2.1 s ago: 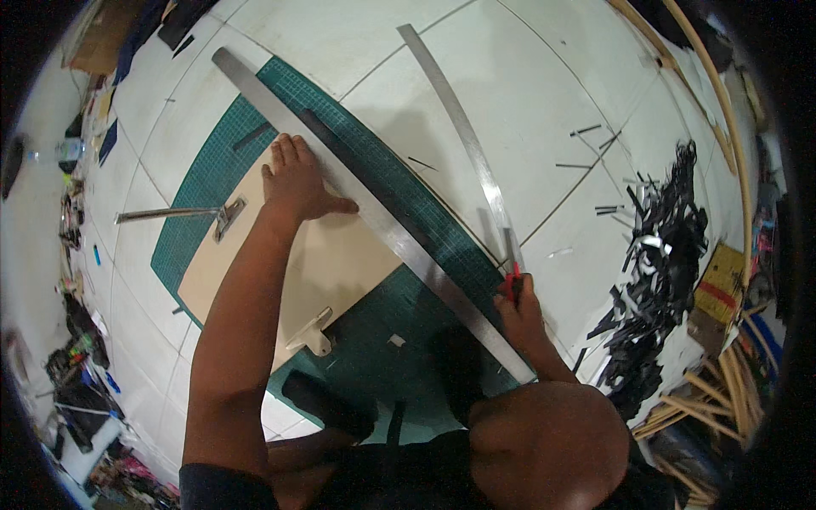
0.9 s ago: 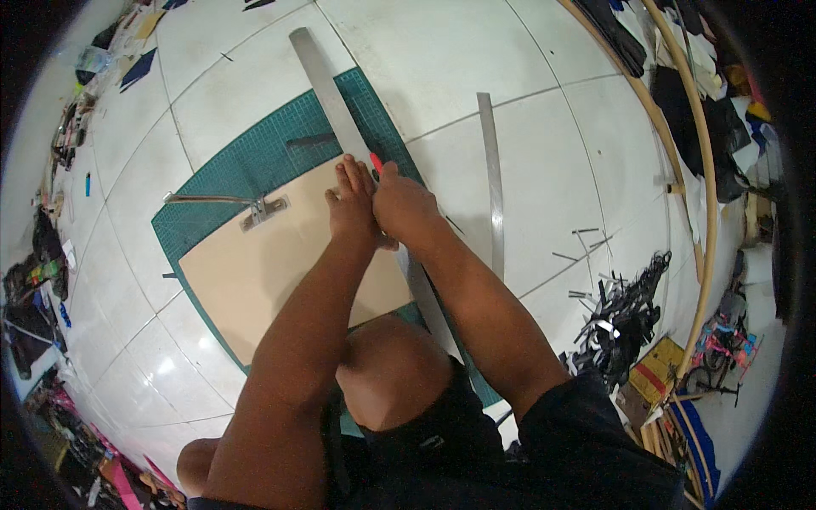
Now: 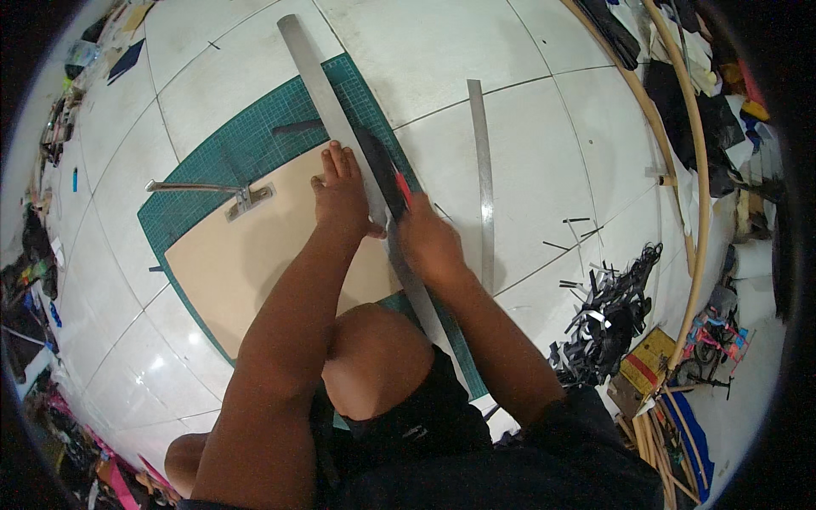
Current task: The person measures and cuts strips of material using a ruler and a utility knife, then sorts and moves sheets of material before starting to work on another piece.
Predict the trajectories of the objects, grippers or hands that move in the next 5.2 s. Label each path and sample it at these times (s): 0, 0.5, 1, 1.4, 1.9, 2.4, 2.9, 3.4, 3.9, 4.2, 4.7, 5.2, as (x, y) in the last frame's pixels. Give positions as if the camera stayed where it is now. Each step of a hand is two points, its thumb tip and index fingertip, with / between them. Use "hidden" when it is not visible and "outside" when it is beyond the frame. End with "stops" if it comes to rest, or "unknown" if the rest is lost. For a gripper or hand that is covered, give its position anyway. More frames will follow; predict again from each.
red utility knife: (404, 189) (368, 150) (451, 329) (371, 150) (423, 280) (414, 215) (367, 144) (448, 329) (374, 152) (363, 145) (445, 325) (386, 163)
right hand: (407, 219)/(417, 211) (374, 182)/(386, 170) (454, 344)/(461, 339) (375, 179)/(388, 173) (431, 301)/(437, 294) (418, 244)/(428, 237) (373, 170)/(382, 161) (457, 348)/(461, 343) (381, 181)/(390, 174) (368, 172)/(378, 161) (453, 340)/(457, 337) (387, 196)/(397, 186)

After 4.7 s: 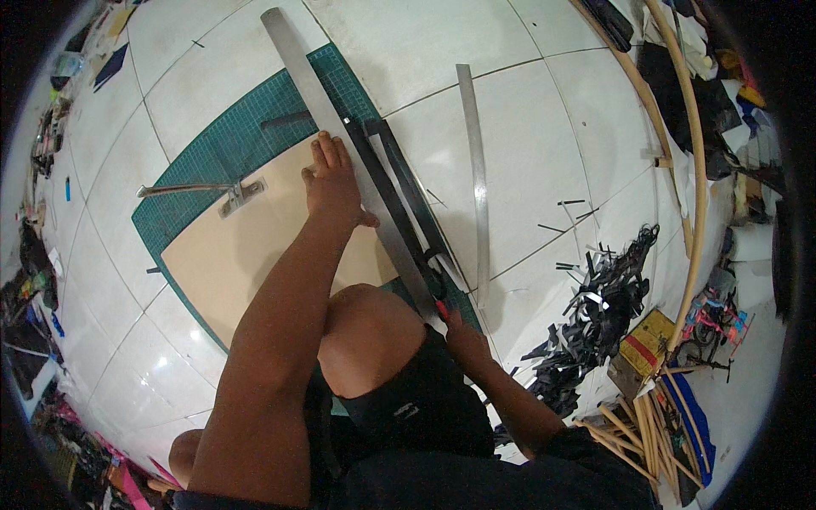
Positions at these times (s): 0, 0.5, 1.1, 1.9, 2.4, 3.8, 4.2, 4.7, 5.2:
red utility knife: (442, 310) (375, 151) (399, 234) (362, 142) (389, 214) (408, 246) (452, 314) (353, 139) (422, 274)
right hand: (451, 325)/(454, 321) (377, 184)/(388, 174) (413, 260)/(416, 249) (370, 170)/(380, 165) (401, 236)/(408, 230) (422, 269)/(425, 262) (458, 329)/(463, 321) (362, 169)/(372, 158) (432, 294)/(433, 287)

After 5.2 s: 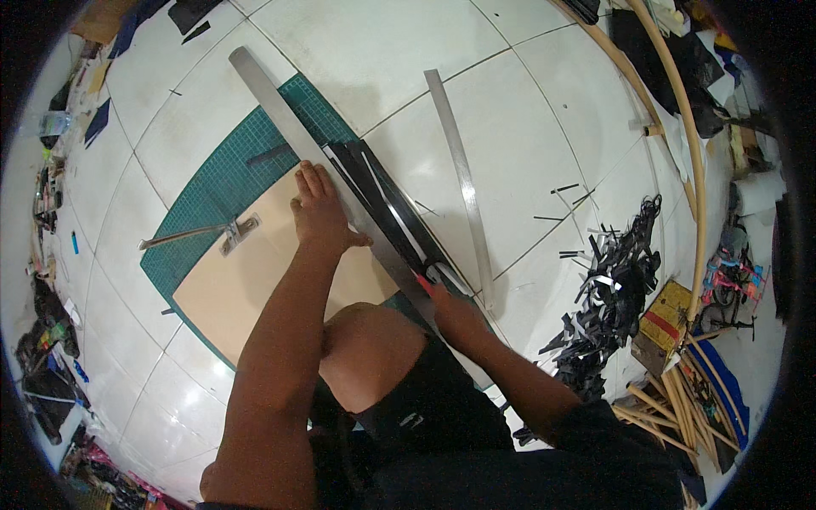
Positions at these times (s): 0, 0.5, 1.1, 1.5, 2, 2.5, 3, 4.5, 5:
red utility knife: (425, 284) (400, 226) (366, 201) (453, 319) (344, 163) (399, 251) (431, 272) (344, 170) (367, 204)
right hand: (437, 303)/(437, 296) (408, 250)/(416, 243) (381, 225)/(385, 215) (467, 338)/(470, 331) (355, 192)/(364, 183) (415, 272)/(420, 265) (436, 293)/(445, 286) (357, 203)/(365, 193) (381, 230)/(387, 221)

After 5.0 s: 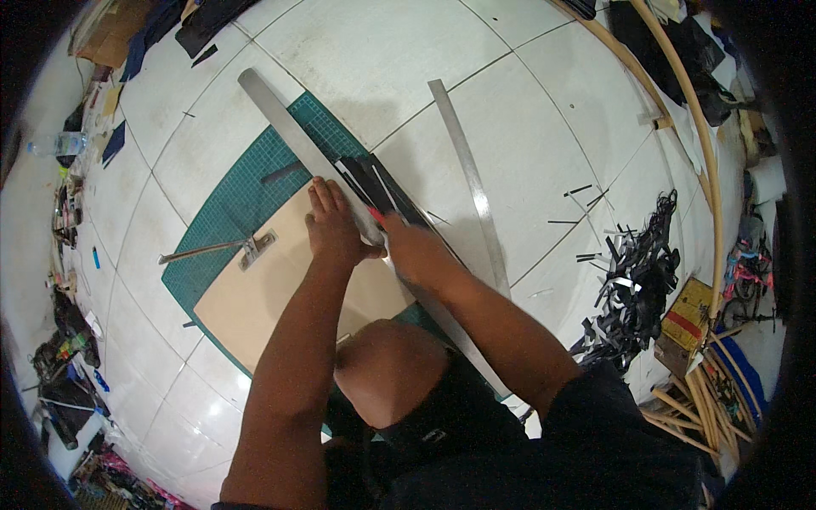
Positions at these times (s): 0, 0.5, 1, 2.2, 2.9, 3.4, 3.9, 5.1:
red utility knife: (379, 218) (449, 290) (350, 187) (350, 188) (472, 323) (419, 266) (423, 186) (417, 183)
bunch of black and silver offcut strips: (399, 208) (399, 208) (399, 208) (399, 208) (399, 208) (399, 208) (447, 178) (473, 226)
left hand: (376, 255)/(328, 182) (376, 256)/(325, 183) (365, 249)/(325, 182) (362, 249)/(325, 183) (374, 257)/(326, 184) (376, 256)/(325, 184) (372, 256)/(324, 183) (363, 243)/(321, 180)
right hand: (394, 243)/(400, 233) (454, 309)/(463, 302) (363, 220)/(371, 203) (362, 226)/(370, 203) (478, 338)/(483, 334) (430, 290)/(439, 279) (410, 216)/(439, 186) (438, 197)/(440, 186)

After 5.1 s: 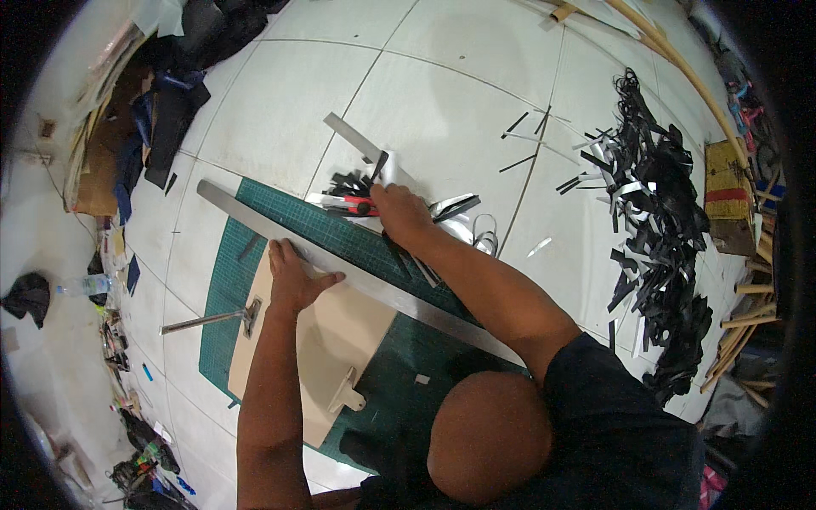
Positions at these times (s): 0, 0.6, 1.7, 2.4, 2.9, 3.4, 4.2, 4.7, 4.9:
red utility knife: (360, 205) (686, 209) (505, 266) (469, 266) (478, 294) (449, 284) (437, 312) stops
long wide steel ruler: (356, 277) (356, 277) (432, 241) (445, 247) (381, 186) stops
bunch of black and silver offcut strips: (395, 210) (688, 221) hidden hidden hidden hidden hidden hidden hidden
left hand: (338, 278)/(282, 239) (248, 411)/(237, 400) (282, 402)/(285, 399) (277, 396)/(278, 389) (280, 397)/(273, 396) (283, 397)/(280, 394) (289, 397)/(287, 397) (299, 396)/(299, 399) (299, 396)/(302, 398)
right hand: (385, 208)/(383, 198) (668, 216)/(687, 221) (492, 271)/(513, 263) (462, 272)/(464, 257) (473, 268)/(467, 287) (440, 313)/(452, 300) (290, 304)/(279, 275) (269, 322)/(266, 291) (268, 320)/(264, 293)

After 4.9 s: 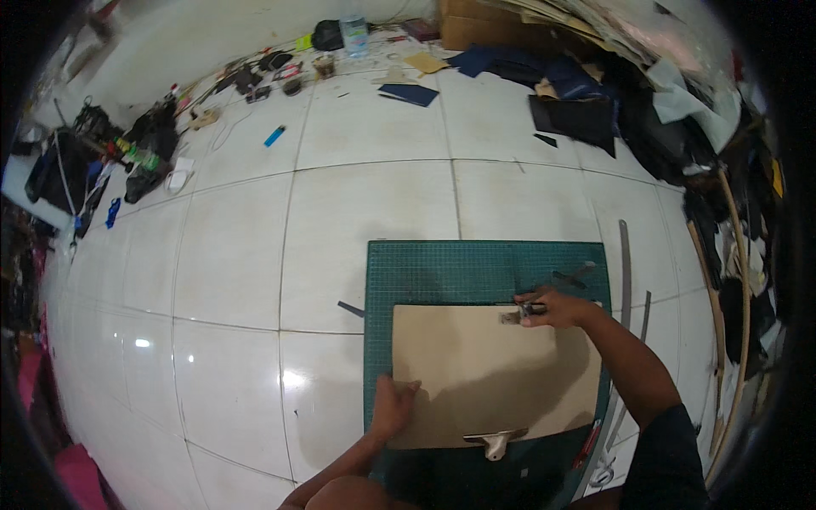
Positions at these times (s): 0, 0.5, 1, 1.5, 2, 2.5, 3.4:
metal clamp with long handle: (525, 310) (534, 309) (546, 205) (540, 176) stops
wide silver bulldog clip: (495, 441) (495, 441) (495, 441) (495, 441) (498, 439) (494, 474) (492, 129)
left hand: (419, 384)/(402, 380) (423, 384)/(405, 379) (422, 384)/(405, 377) (410, 377)/(393, 367) stops
right hand: (522, 330)/(520, 301) (528, 309)/(529, 294) (558, 193)/(567, 192) (495, 464)/(506, 472) (490, 450)/(482, 450) (501, 471)/(499, 468) (572, 378)/(598, 370)

